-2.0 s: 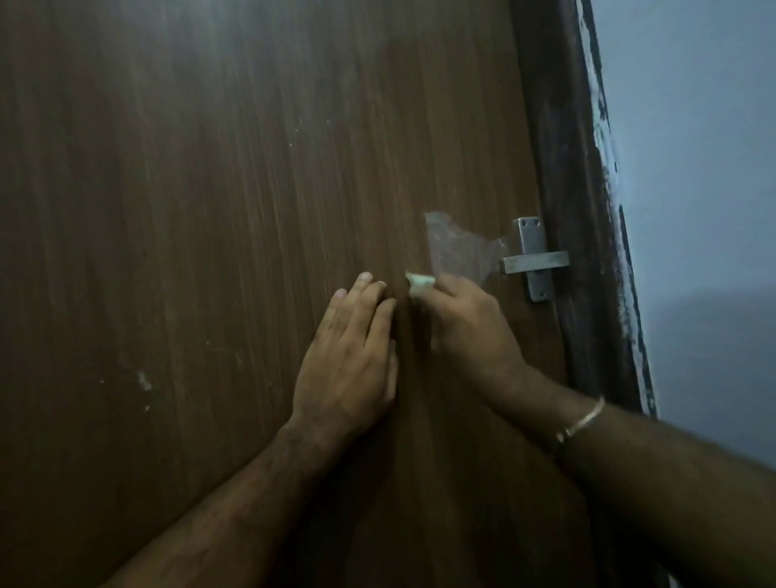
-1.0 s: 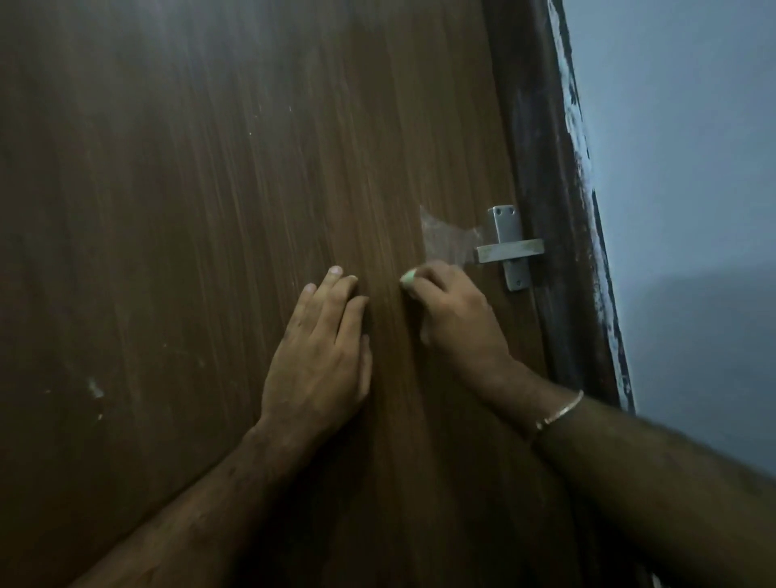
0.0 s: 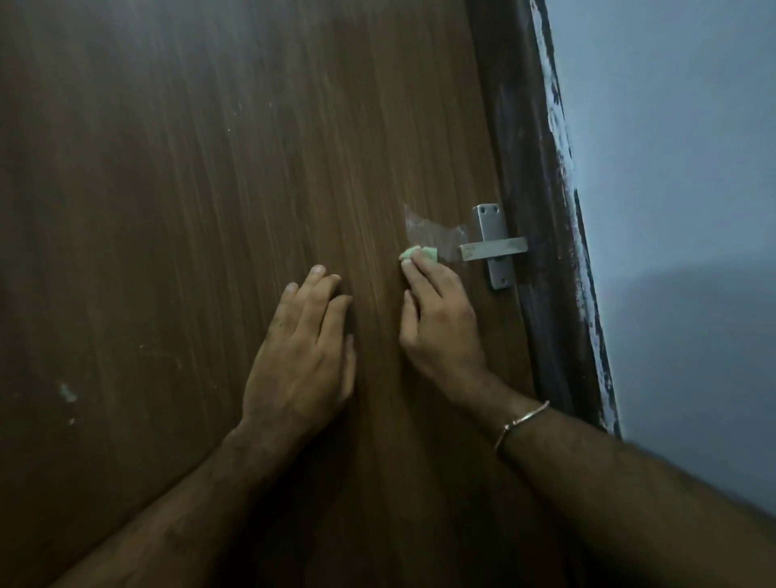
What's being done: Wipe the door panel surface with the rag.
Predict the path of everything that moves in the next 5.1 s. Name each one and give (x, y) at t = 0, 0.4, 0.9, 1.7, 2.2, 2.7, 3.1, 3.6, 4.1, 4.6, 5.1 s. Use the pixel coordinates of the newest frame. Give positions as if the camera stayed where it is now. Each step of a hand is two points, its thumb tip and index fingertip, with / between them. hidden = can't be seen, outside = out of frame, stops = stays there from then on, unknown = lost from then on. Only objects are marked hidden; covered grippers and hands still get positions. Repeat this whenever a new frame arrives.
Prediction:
small light green rag: (420, 253) (409, 236) (455, 223) (406, 238) (496, 312) (522, 299) (525, 329) (537, 411) (537, 409) (530, 336) (526, 319)
left hand: (348, 342)/(338, 300) (348, 343)/(341, 300) (350, 342)/(340, 301) (347, 338)/(336, 299) (349, 341)/(340, 299) (348, 334)/(336, 292) (345, 339)/(331, 297) (344, 341)/(332, 298) (362, 355)/(333, 295) (384, 377)/(353, 314) (385, 381)/(353, 319)
right hand: (402, 290)/(408, 255) (368, 287)/(398, 241) (406, 259)/(445, 220) (378, 294)/(395, 245) (496, 327)/(486, 315) (534, 334)/(537, 330) (556, 373)/(545, 353) (583, 468)/(575, 440) (583, 453)/(568, 424) (569, 378)/(548, 345) (571, 359)/(540, 335)

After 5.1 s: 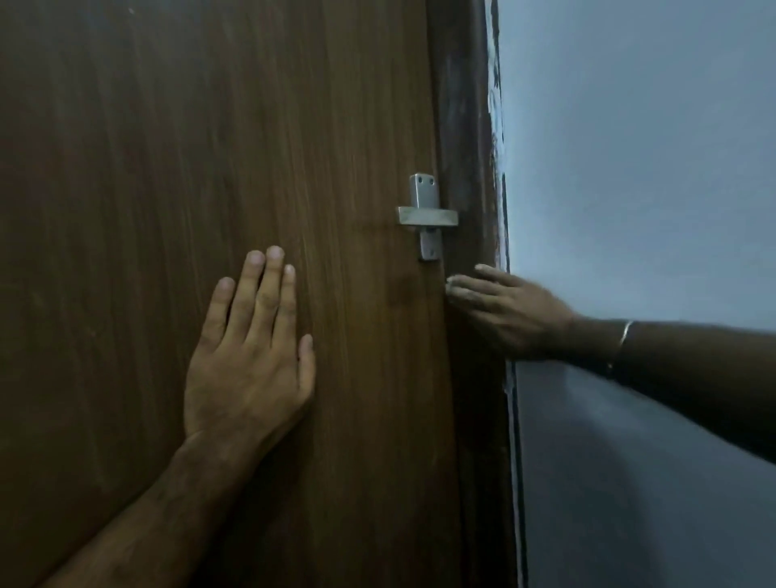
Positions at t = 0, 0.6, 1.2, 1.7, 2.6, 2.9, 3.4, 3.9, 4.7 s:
small light green rag: (449, 285) (434, 164) outside (437, 53) (285, 83) (201, 99) (194, 135) (209, 6) outside
left hand: (308, 333)/(277, 263) (336, 247)/(306, 185) (319, 49)/(295, 0) (302, 17)/outside outside outside outside outside outside
right hand: (484, 323)/(460, 300) (465, 199)/(451, 188) (467, 47)/(463, 54) (477, 55)/(460, 79) (191, 37)/(175, 18) (201, 109)/(185, 98) (174, 151)/(161, 132) (201, 6)/(210, 11) outside

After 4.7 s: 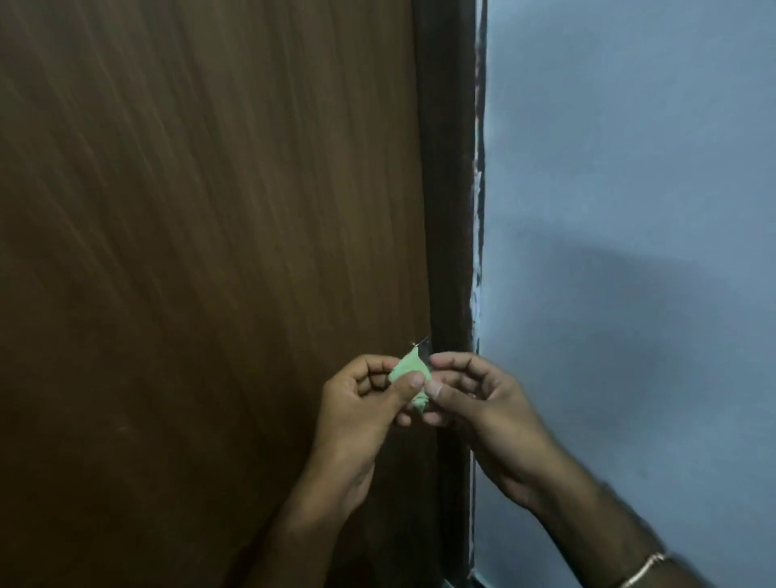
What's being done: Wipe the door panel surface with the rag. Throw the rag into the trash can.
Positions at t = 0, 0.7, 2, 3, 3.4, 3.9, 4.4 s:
small light green rag: (411, 373) (553, 349) outside outside outside outside outside
left hand: (423, 377)/(416, 367) (538, 362)/(552, 332) outside outside outside outside outside
right hand: (431, 388)/(427, 362) (574, 355)/(583, 341) outside outside outside outside outside

